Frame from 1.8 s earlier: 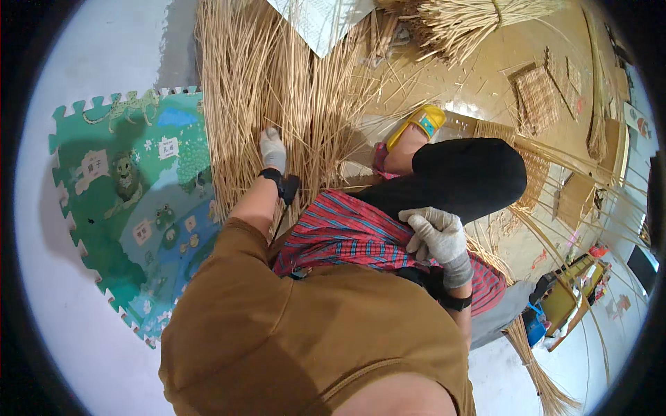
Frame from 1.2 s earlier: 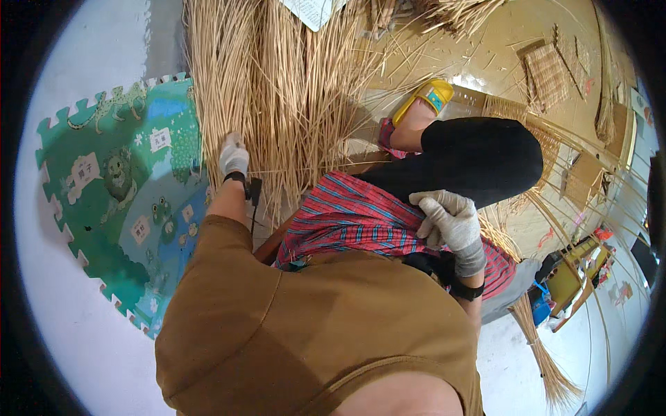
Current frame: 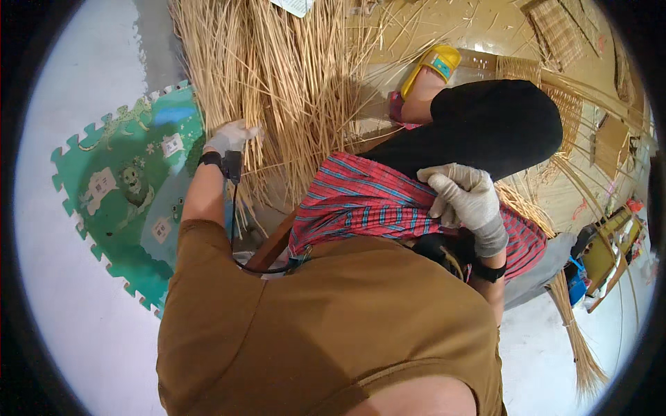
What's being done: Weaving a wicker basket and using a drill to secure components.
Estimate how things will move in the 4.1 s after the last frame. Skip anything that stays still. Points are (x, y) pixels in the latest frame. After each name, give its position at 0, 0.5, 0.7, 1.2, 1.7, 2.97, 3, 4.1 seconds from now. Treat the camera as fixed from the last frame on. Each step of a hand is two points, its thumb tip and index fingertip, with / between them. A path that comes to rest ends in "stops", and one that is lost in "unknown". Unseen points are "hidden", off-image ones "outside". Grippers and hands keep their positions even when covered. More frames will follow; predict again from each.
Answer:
left hand: (260, 130)/(244, 124) (258, 128)/(261, 122) (259, 128)/(256, 124) (263, 130)/(252, 120) (264, 122)/(259, 128) (283, 129)/(279, 133) (282, 130)/(279, 134) (243, 140)/(241, 143)

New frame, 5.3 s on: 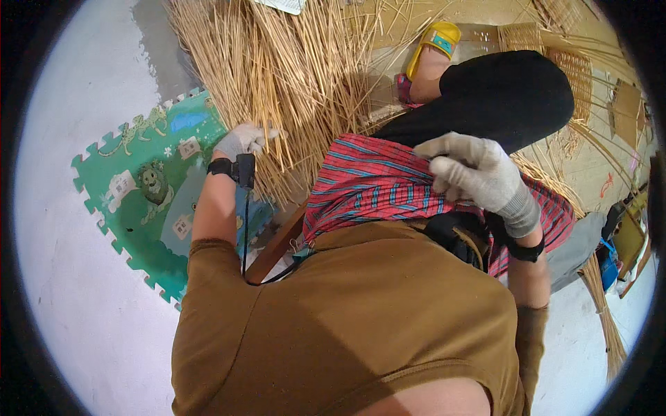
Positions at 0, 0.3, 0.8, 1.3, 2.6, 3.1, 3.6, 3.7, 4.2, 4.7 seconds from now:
small bunch of long wicker rods: (266, 109) (267, 99) (279, 95) (396, 131) (348, 110) hidden (559, 253) (600, 201) (535, 332) (411, 368)
left hand: (274, 134)/(259, 140) (280, 125)/(284, 124) (289, 117)/(295, 119) (232, 135)/(226, 135) (350, 83)/(363, 90) (236, 81)/(244, 85) (482, 140)/(501, 101) (561, 269)/(583, 228) (525, 313)/(523, 314) (511, 287)/(509, 284)
right hand: (433, 158)/(423, 157) (326, 151)/(324, 144) (312, 133)/(317, 150) (456, 185)/(470, 220) (397, 169)/(405, 171) (586, 343)/(596, 324) (556, 287)/(557, 264) (543, 285)/(546, 255) (521, 372)/(539, 362) (441, 325)/(438, 323)

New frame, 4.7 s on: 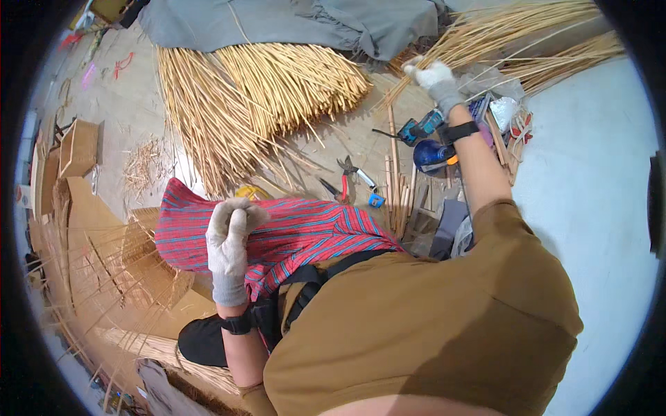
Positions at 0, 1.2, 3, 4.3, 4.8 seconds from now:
small bunch of long wicker rods: (494, 52) (547, 107) (240, 232) (235, 223) (229, 240)
left hand: (244, 212)/(248, 199) (218, 215)/(223, 196) (220, 266)/(220, 257) (224, 264)/(221, 258) (224, 265)/(223, 263)
right hand: (404, 72)/(408, 69) (472, 108)/(477, 109) (214, 283)/(222, 270) (214, 283)/(225, 281) (220, 275)/(228, 273)

